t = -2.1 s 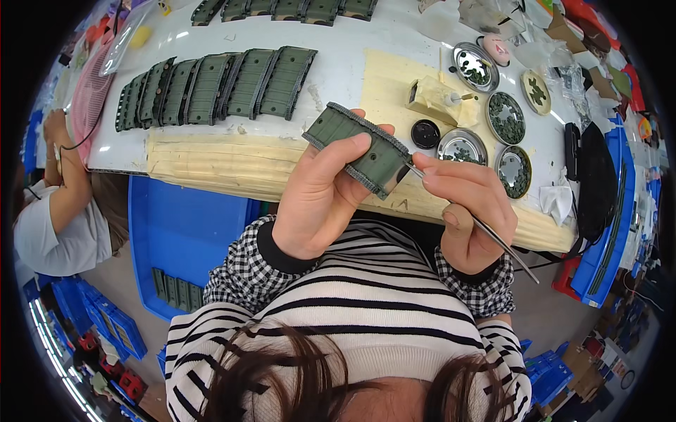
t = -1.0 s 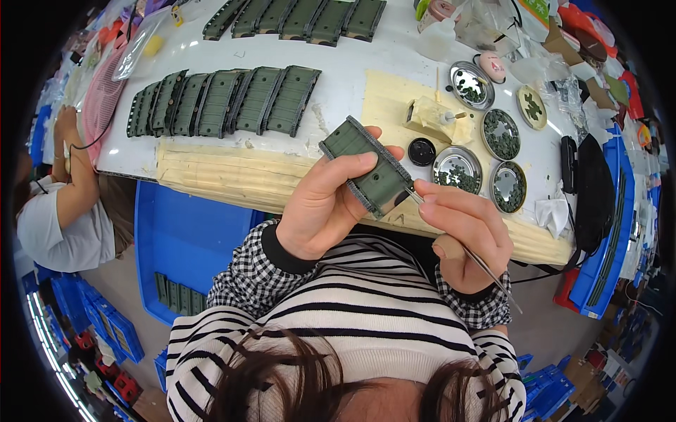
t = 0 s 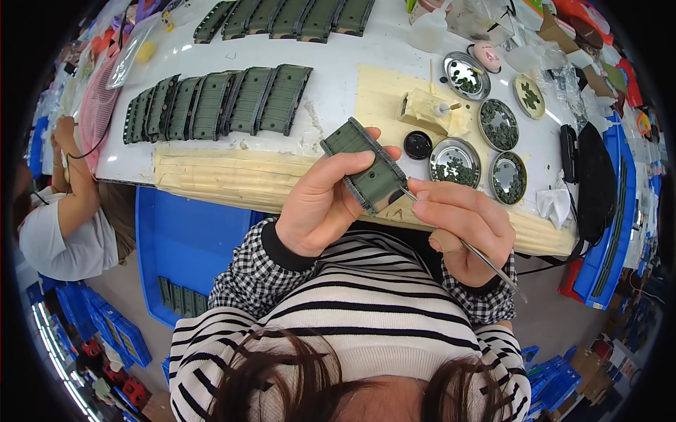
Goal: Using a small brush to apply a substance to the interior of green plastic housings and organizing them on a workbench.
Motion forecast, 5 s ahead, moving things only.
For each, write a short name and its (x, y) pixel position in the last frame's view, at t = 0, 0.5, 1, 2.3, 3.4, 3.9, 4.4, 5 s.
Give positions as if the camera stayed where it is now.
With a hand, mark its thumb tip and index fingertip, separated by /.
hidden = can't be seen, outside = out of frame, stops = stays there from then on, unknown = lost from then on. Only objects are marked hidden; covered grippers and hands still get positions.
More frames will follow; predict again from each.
green camouflage plastic housing: (364, 166) (354, 161) (375, 170) (394, 206) (360, 148) (367, 143) stops
metal tweezers: (465, 244) (512, 181) (503, 176) (469, 218) (471, 168) (463, 221) (458, 219) (443, 231)
left hand: (360, 153)/(376, 132) (354, 159)/(361, 128) (382, 164)/(379, 119) (382, 163)/(390, 197) (347, 154)/(341, 99) (357, 146)/(349, 100) (360, 147)/(345, 104) (356, 148)/(342, 104)
right hand: (416, 237)/(418, 205) (486, 161)/(483, 156) (477, 157)/(474, 153) (419, 215)/(419, 187) (442, 149)/(436, 145) (429, 211)/(418, 187) (421, 201)/(411, 184) (418, 227)/(404, 191)

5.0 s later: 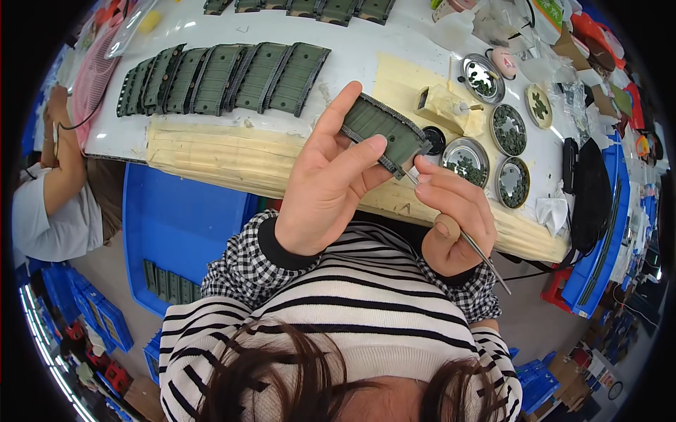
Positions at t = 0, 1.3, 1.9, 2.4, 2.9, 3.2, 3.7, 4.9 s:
green camouflage plastic housing: (386, 134) (404, 177) (400, 169) (405, 237) (376, 183) (372, 174) (372, 174) (387, 184)
metal tweezers: (461, 230) (445, 187) (447, 198) (454, 246) (525, 131) hidden hidden (470, 222)
left hand: (376, 136)/(359, 90) (365, 140)/(402, 140) (364, 143)/(386, 178) (384, 285)/(402, 128) (391, 196)/(398, 160) (354, 143)/(389, 151) (372, 162)/(380, 122) (393, 189)/(381, 110)
right hand: (438, 225)/(421, 186) (417, 183)/(416, 145) (408, 178)/(413, 149) (408, 255)/(420, 198) (513, 120)/(517, 121) (504, 118)/(510, 122) (517, 145)/(524, 142) (440, 171)/(451, 159)

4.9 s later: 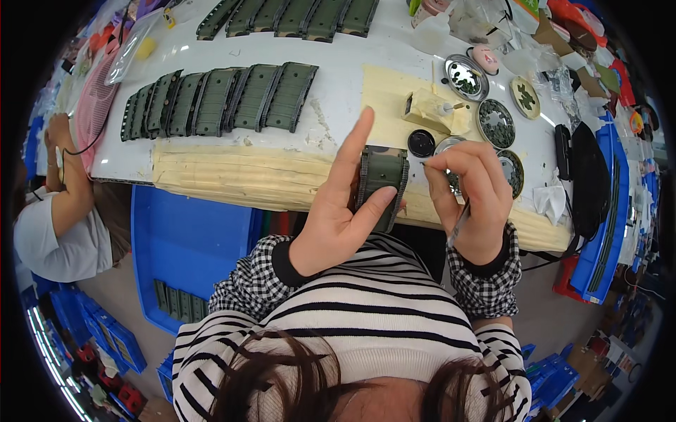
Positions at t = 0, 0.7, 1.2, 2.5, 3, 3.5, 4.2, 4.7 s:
green camouflage plastic housing: (380, 188) (387, 192) (386, 188) (382, 186) (384, 188) (390, 190) (377, 189) (379, 203)
metal tweezers: (463, 216) (442, 226) (515, 184) (449, 232) (438, 221) (432, 231) (487, 128) (492, 182)
left hand: (386, 193)/(368, 119) (388, 198)/(379, 130) (393, 194)/(387, 131) (392, 177)/(402, 186) (382, 195)/(394, 135) (388, 197)/(403, 137) (372, 154)/(399, 137) (370, 158)/(413, 155)
right hand: (429, 171)/(437, 158) (429, 185)/(421, 161) (505, 172)/(507, 163) (413, 191)/(416, 176) (417, 177)/(410, 155) (416, 189)/(406, 164) (468, 111)/(470, 98) (462, 143)/(450, 134)

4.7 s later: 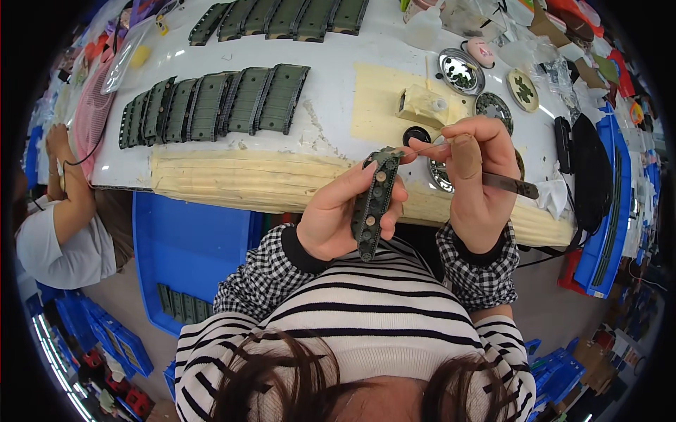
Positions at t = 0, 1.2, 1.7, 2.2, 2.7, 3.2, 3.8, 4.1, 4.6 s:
green camouflage plastic housing: (375, 203) (370, 183) (367, 185) (374, 163) (297, 149) (151, 110) hidden hidden hidden
metal tweezers: (488, 178) (484, 193) (474, 188) (462, 131) (507, 161) (502, 173) (501, 186) (537, 218) (492, 179)
green camouflage plastic housing: (348, 15) (348, 15) (348, 15) (348, 15) (348, 15) (348, 15) (348, 15) (355, 22) (279, 104)
left hand: (363, 158)/(408, 153) (389, 195)/(401, 140) (387, 197)/(402, 142) (352, 178)/(378, 139) (333, 156)/(306, 101) (199, 89)/(167, 85) (379, 3)/(336, 5) (375, 11)/outside (294, 70)/(306, 47)
right hand: (456, 140)/(444, 130) (442, 145)/(442, 136) (430, 142)/(430, 134) (455, 105)/(455, 96) (482, 125)/(485, 109) (474, 143)/(474, 127) (472, 153)/(475, 137) (577, 244)/(518, 165) (466, 165)/(466, 153)

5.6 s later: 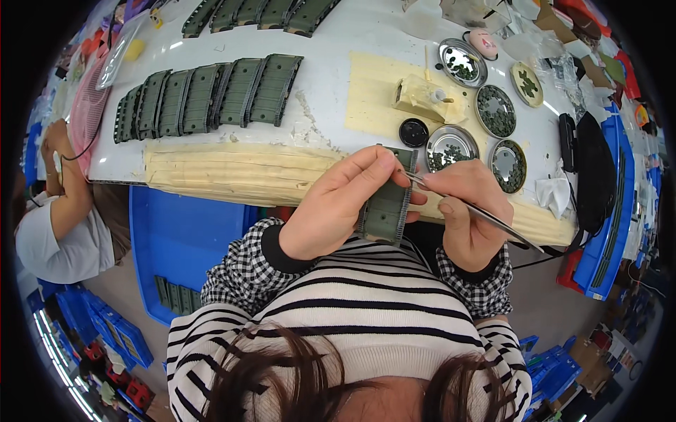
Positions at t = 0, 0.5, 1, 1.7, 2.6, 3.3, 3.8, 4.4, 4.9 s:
metal tweezers: (476, 210) (473, 193) (469, 194) (475, 155) (483, 216) (461, 214) stops
green camouflage plastic housing: (387, 196) (382, 198) (379, 198) (338, 163) (337, 154) stops
left hand: (383, 155)/(401, 181) (376, 156)/(389, 186) (378, 157)/(395, 185) (347, 159)/(345, 114) (341, 144)/(333, 108) (344, 146)/(321, 110) stops
right hand: (423, 201)/(432, 178) (447, 182)/(423, 167) (447, 181)/(421, 172) (446, 137)/(438, 133) (453, 196)/(440, 179) (424, 198)/(410, 181) stops

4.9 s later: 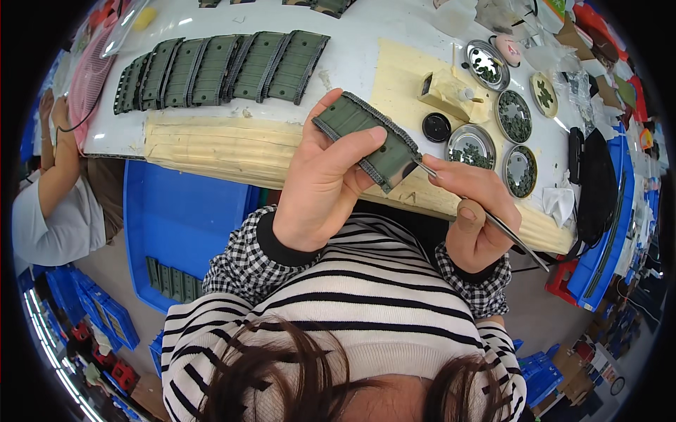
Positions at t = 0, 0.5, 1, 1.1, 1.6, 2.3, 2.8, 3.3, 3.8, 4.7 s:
metal tweezers: (485, 212) (477, 221) (478, 224) (477, 225) (464, 238) (462, 239) (460, 237) (452, 233) (484, 211) (521, 182)
green camouflage plastic housing: (367, 141) (365, 142) (372, 139) (371, 138) (376, 141) (372, 134) (371, 131) (371, 131) (375, 130) (347, 127)
left hand: (375, 132)/(343, 96) (371, 134)/(341, 96) (372, 129)/(348, 91) (375, 130)/(348, 91) (374, 131)/(360, 93) (374, 124)/(368, 82) (372, 123)/(364, 80) (370, 121)/(363, 81) (375, 120)/(372, 78) (354, 121)/(333, 77)
right hand: (446, 192)/(438, 175) (460, 205)/(437, 178) (435, 203)/(442, 179) (435, 202)/(441, 178) (429, 211)/(440, 183) (408, 248)/(431, 193) (406, 224)/(428, 186) (416, 207)/(428, 183) unknown

